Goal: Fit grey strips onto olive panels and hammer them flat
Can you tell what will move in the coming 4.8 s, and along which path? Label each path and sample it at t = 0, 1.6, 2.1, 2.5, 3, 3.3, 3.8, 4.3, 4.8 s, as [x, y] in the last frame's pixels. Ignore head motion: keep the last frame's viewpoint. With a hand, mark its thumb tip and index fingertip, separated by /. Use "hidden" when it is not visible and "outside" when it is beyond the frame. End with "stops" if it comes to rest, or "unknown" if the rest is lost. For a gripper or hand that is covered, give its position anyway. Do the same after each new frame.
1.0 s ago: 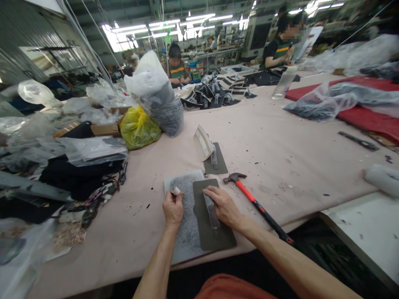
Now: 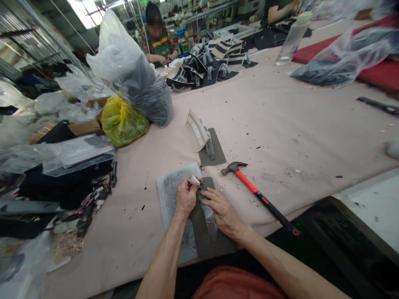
olive panel with plastic-wrapped handle: [211, 220] [211, 221] [211, 221] [211, 224] [202, 212] [211, 214] stops
claw hammer with red and black handle: [259, 195] [284, 132] [258, 193] [261, 198] [261, 198] [261, 198] [261, 198] [259, 193] [244, 174]
small white-wrapped punch tool: [195, 180] [198, 183] [198, 185] [194, 183] [145, 182] [174, 183] [188, 180] [191, 179] [194, 180]
left hand: [198, 182]/[198, 179] [201, 188]/[204, 185] [201, 188]/[203, 184] [201, 185]/[199, 181] [154, 181]/[152, 179] [182, 184]/[180, 182] [192, 181]/[192, 178] [195, 181]/[195, 178] [198, 184]/[199, 181]
right hand: [215, 208]/[200, 202] [253, 160]/[245, 166] [246, 186]/[246, 186] [209, 218]/[202, 216] [201, 193]/[205, 184] [199, 197]/[203, 191] [204, 197]/[202, 199] [253, 190]/[255, 190] [236, 178]/[237, 187]

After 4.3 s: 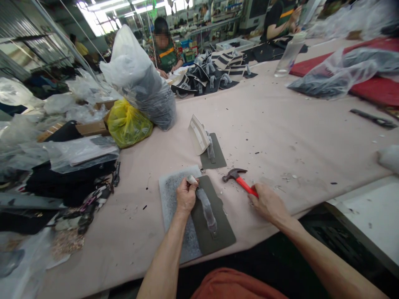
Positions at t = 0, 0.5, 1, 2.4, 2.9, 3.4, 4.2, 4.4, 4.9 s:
olive panel with plastic-wrapped handle: [211, 215] [211, 215] [211, 215] [200, 193] hidden hidden hidden hidden hidden
olive panel with plastic-wrapped handle: [199, 135] [199, 135] [199, 135] [199, 135] [199, 135] [197, 135] [209, 222] [206, 221] [210, 219]
claw hammer with red and black handle: [257, 196] [243, 176] [247, 156] [250, 195] stops
small white-wrapped punch tool: [193, 180] [196, 182] [196, 183] [169, 196] [170, 193] [171, 191] [170, 191] [183, 185] [189, 184]
left hand: [196, 183]/[196, 180] [199, 186]/[200, 183] [199, 187]/[201, 184] [175, 195]/[175, 192] [174, 194]/[174, 193] [176, 192]/[175, 190] [175, 190]/[174, 189] [188, 187]/[185, 181] [194, 185]/[193, 182]
right hand: [251, 193]/[253, 193] [236, 179]/[236, 188] [230, 168]/[232, 175] [203, 172]/[200, 166] [154, 178]/[150, 171] [196, 130]/[202, 131] [216, 215]/[207, 211] [215, 215]/[202, 206] [218, 211]/[205, 205]

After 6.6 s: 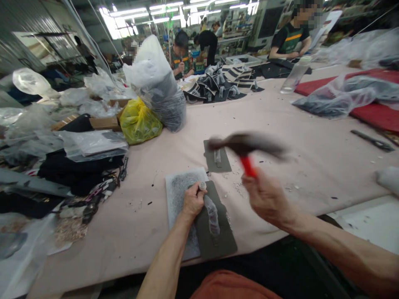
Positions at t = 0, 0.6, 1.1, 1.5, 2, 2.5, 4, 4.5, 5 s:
olive panel with plastic-wrapped handle: [214, 220] [214, 220] [210, 210] [217, 211] [216, 216] [217, 216] [217, 216] hidden hidden
claw hammer with red and black handle: [252, 174] [258, 203] [258, 203] [258, 203] [258, 203] [257, 201] [253, 201] stops
small white-wrapped punch tool: [202, 187] [202, 186] [168, 173] [188, 180] [198, 180] [202, 180] [206, 184] hidden hidden
left hand: [203, 191]/[206, 188] [205, 191]/[206, 186] [177, 173]/[174, 173] [196, 181]/[192, 180] [203, 183]/[202, 180] [205, 183]/[205, 181] [208, 189]/[210, 185] unknown
right hand: [245, 178]/[245, 185] [239, 199]/[231, 187] [221, 197]/[218, 194] [212, 198]/[213, 192] [209, 200]/[209, 193] [253, 200]/[256, 201] [232, 201]/[225, 190] unknown

